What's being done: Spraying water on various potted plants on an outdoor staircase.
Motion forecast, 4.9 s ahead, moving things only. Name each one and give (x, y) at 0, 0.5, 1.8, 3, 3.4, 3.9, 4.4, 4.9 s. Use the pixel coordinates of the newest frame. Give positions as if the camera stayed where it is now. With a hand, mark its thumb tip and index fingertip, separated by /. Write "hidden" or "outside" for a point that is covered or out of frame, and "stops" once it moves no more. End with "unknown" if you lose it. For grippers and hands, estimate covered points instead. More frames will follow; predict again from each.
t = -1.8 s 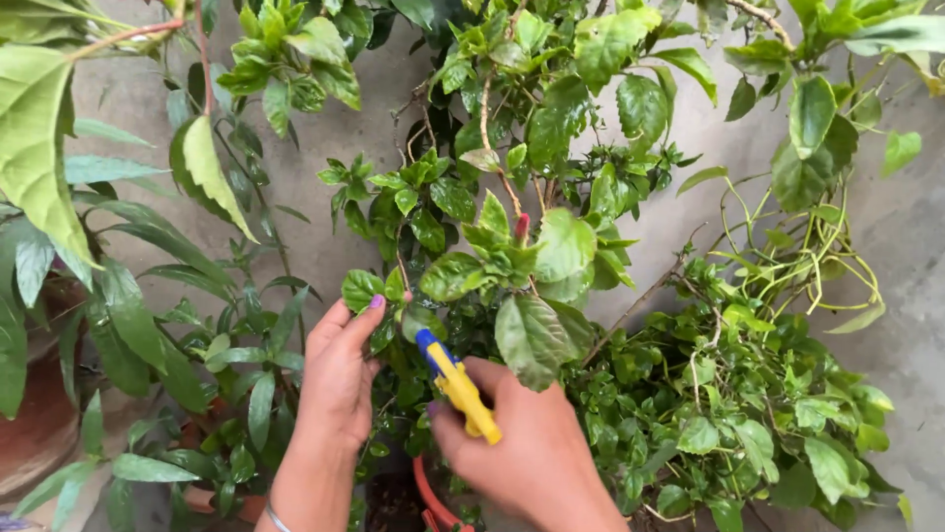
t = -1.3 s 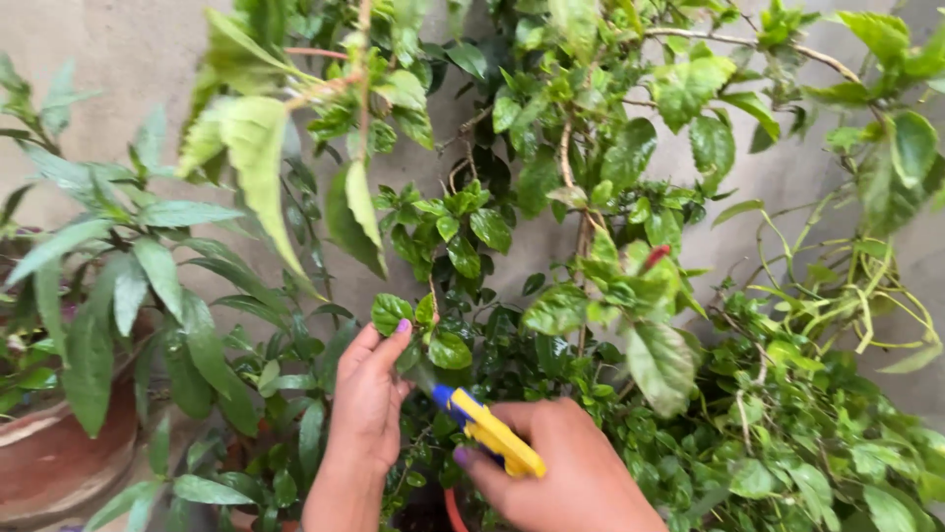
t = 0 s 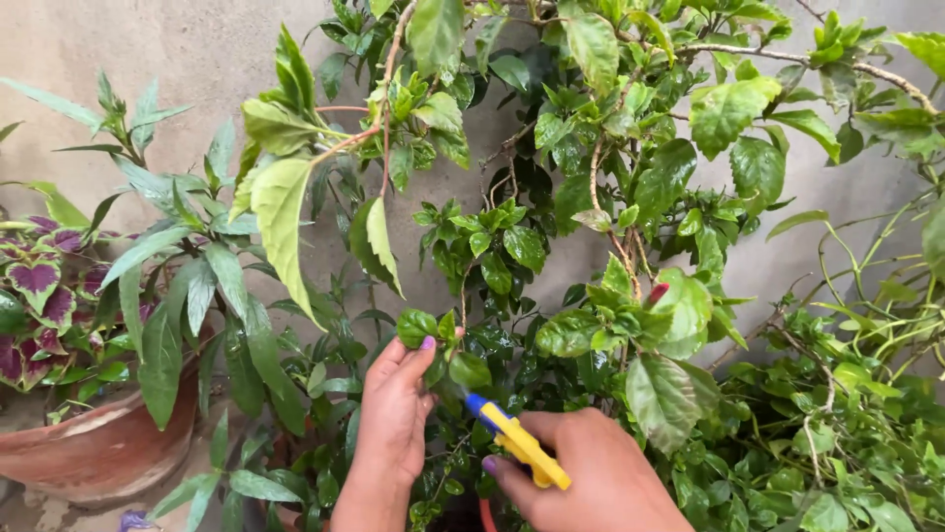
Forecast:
clear spray bottle with yellow and blue trigger head: (524, 446) (535, 451) (566, 417) (628, 412) (622, 416) (606, 415) (703, 425) outside
left hand: (431, 342)/(440, 332) (416, 340)/(433, 328) (414, 346)/(426, 334) (437, 349)/(435, 342) (478, 338)/(474, 328) (542, 326)/(556, 326) (565, 283)/(591, 298) (767, 240)/(695, 241)
right hand: (495, 475)/(519, 459) (502, 478)/(531, 452) (524, 420)/(550, 409) (576, 409)/(595, 390) (575, 412)/(603, 405) (572, 424)/(600, 435) (672, 398)/(688, 405) (855, 433)/(837, 405)

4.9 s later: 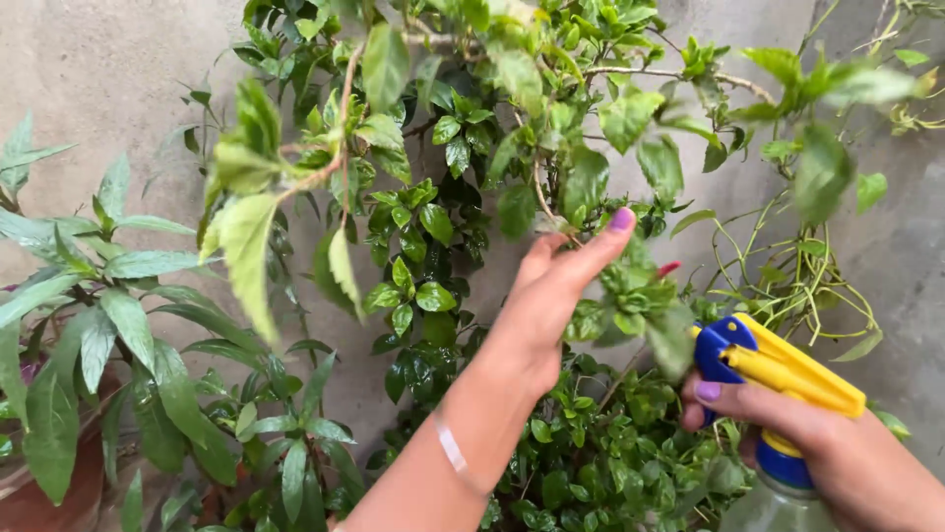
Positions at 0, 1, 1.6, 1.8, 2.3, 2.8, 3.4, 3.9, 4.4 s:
clear spray bottle with yellow and blue trigger head: (783, 406) (590, 401) (535, 407) (537, 410) (541, 411) (546, 404) (541, 400) (535, 410) (556, 388)
left hand: (619, 233)/(578, 240) (500, 299)/(509, 305) (467, 289)/(474, 299) (469, 288)/(478, 299) (486, 292)/(493, 300) stops
right hand: (715, 389)/(704, 368) (532, 403)/(559, 422) (489, 429)/(507, 403) (490, 430)/(526, 439) (489, 428)/(517, 434) (504, 415)/(522, 428) (498, 410)/(530, 445) (488, 423)/(529, 459) (510, 388)/(533, 418)

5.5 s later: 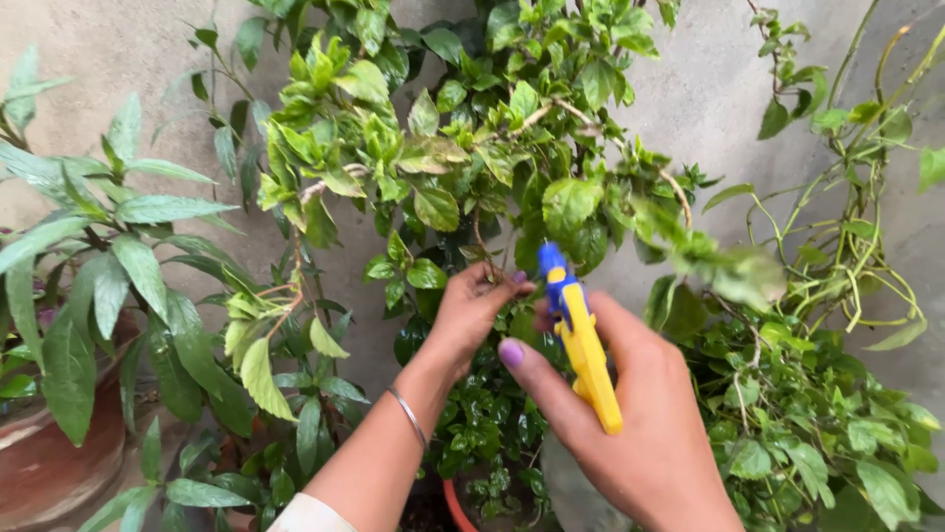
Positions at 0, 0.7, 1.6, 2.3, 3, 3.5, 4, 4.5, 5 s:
clear spray bottle with yellow and blue trigger head: (586, 369) (636, 358) (588, 423) (654, 456) (602, 457) (614, 476) (602, 470) (593, 449) (609, 453)
left hand: (520, 276)/(519, 282) (515, 266)/(516, 268) (512, 309)/(537, 318) (608, 498)/(613, 463) (645, 462)/(624, 399) (652, 482)/(643, 443) (624, 468)/(638, 449) (610, 460)/(614, 450) (627, 470)/(644, 444)
right hand: (511, 355)/(545, 328) (572, 330)/(595, 353) (553, 445)/(566, 434) (627, 462)/(647, 455) (761, 443)/(811, 390) (746, 456)/(779, 445) (737, 437)/(775, 439) (752, 433)/(800, 411) (754, 418)/(794, 396)

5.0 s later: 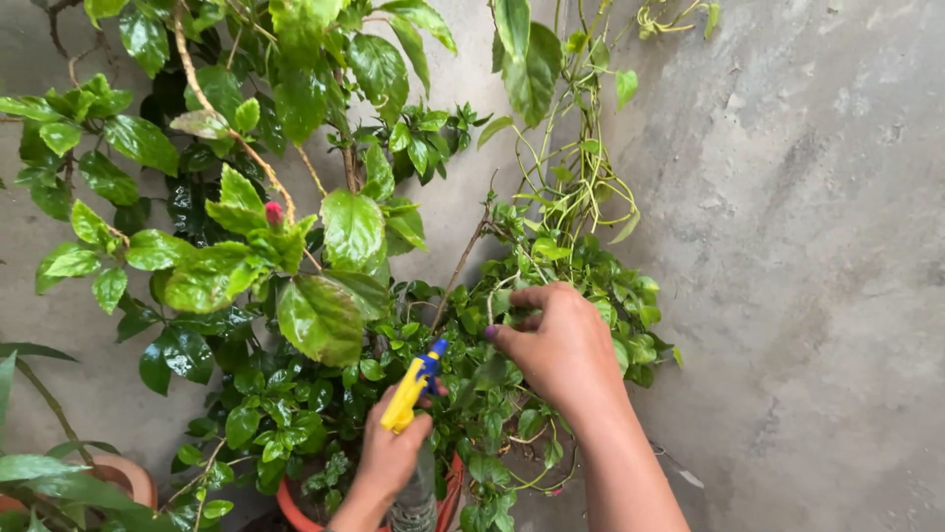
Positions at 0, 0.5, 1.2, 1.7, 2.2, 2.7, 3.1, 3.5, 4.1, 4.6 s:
clear spray bottle with yellow and blue trigger head: (406, 411) (396, 406) (385, 406) (390, 406) (396, 403) (388, 410) (371, 415) (359, 434) (341, 520) (363, 490)
left hand: (426, 419)/(436, 388) (416, 418)/(425, 400) (404, 411)/(411, 382) (408, 409)/(415, 386) (411, 406)/(421, 368) (407, 409)/(410, 387) (386, 397)/(396, 374) (377, 429)/(385, 411) (358, 509)/(365, 490) (375, 483)/(367, 468)
right hand: (492, 333)/(522, 300) (510, 309)/(521, 276) (541, 315)/(543, 285) (526, 336)/(529, 306) (511, 350)/(515, 318) (442, 327)/(454, 278) (422, 327)/(450, 214) (427, 384)/(445, 269) (463, 445)/(472, 437) (470, 444)/(466, 428)

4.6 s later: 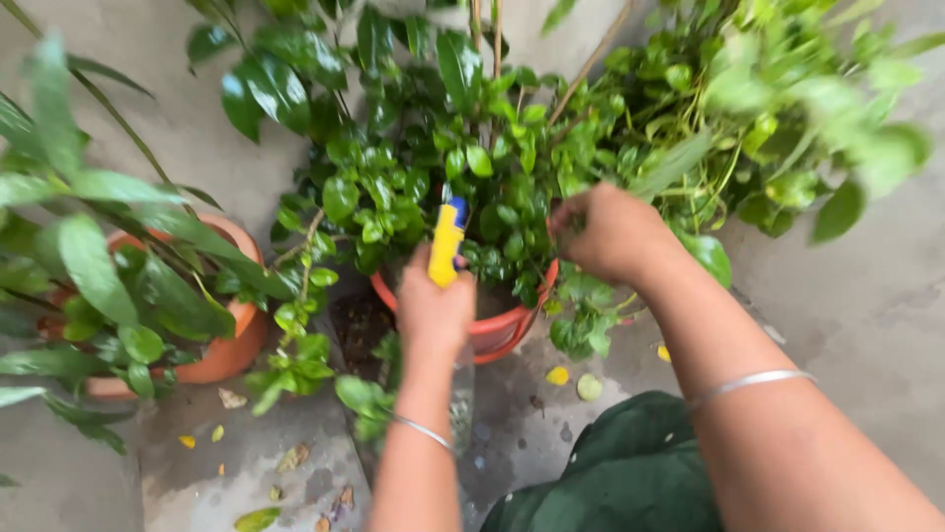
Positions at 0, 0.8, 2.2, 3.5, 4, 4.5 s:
clear spray bottle with yellow and blue trigger head: (446, 273) (472, 287) (623, 253) (612, 245) (666, 249) (712, 278)
left hand: (459, 269)/(450, 255) (481, 286)/(478, 279) (382, 289)/(359, 284) (326, 178)/(325, 173) (333, 227)/(302, 196) (566, 252)/(583, 170)
right hand: (563, 247)/(559, 231) (576, 250)/(576, 224) (561, 265)/(527, 209) (552, 263)/(515, 210) (601, 266)/(568, 234) (640, 270)/(619, 214)

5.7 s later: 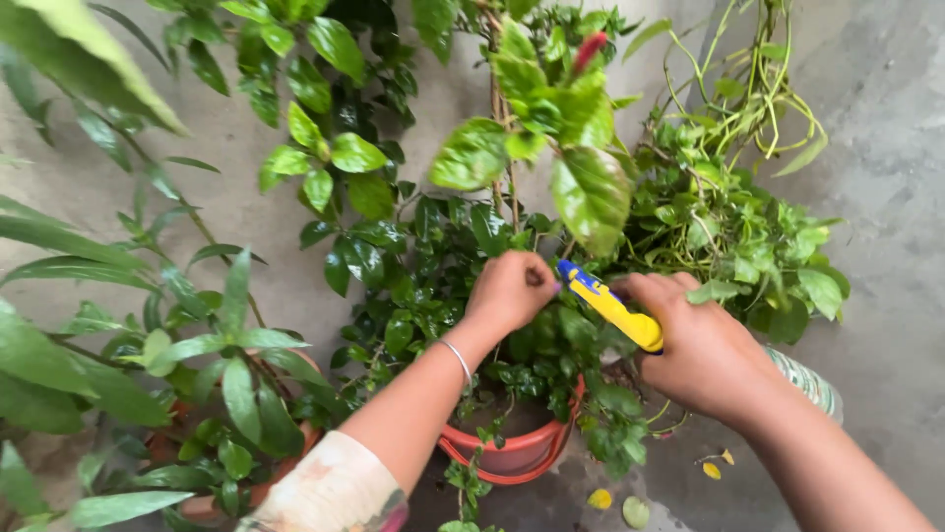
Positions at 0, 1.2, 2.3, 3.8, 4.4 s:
clear spray bottle with yellow and blue trigger head: (664, 337) (804, 267) (898, 81) outside outside
left hand: (553, 287)/(546, 282) (597, 119)/(604, 118) outside outside outside
right hand: (641, 351)/(615, 287) (777, 295)/(756, 229) (898, 113)/(863, 86) outside outside

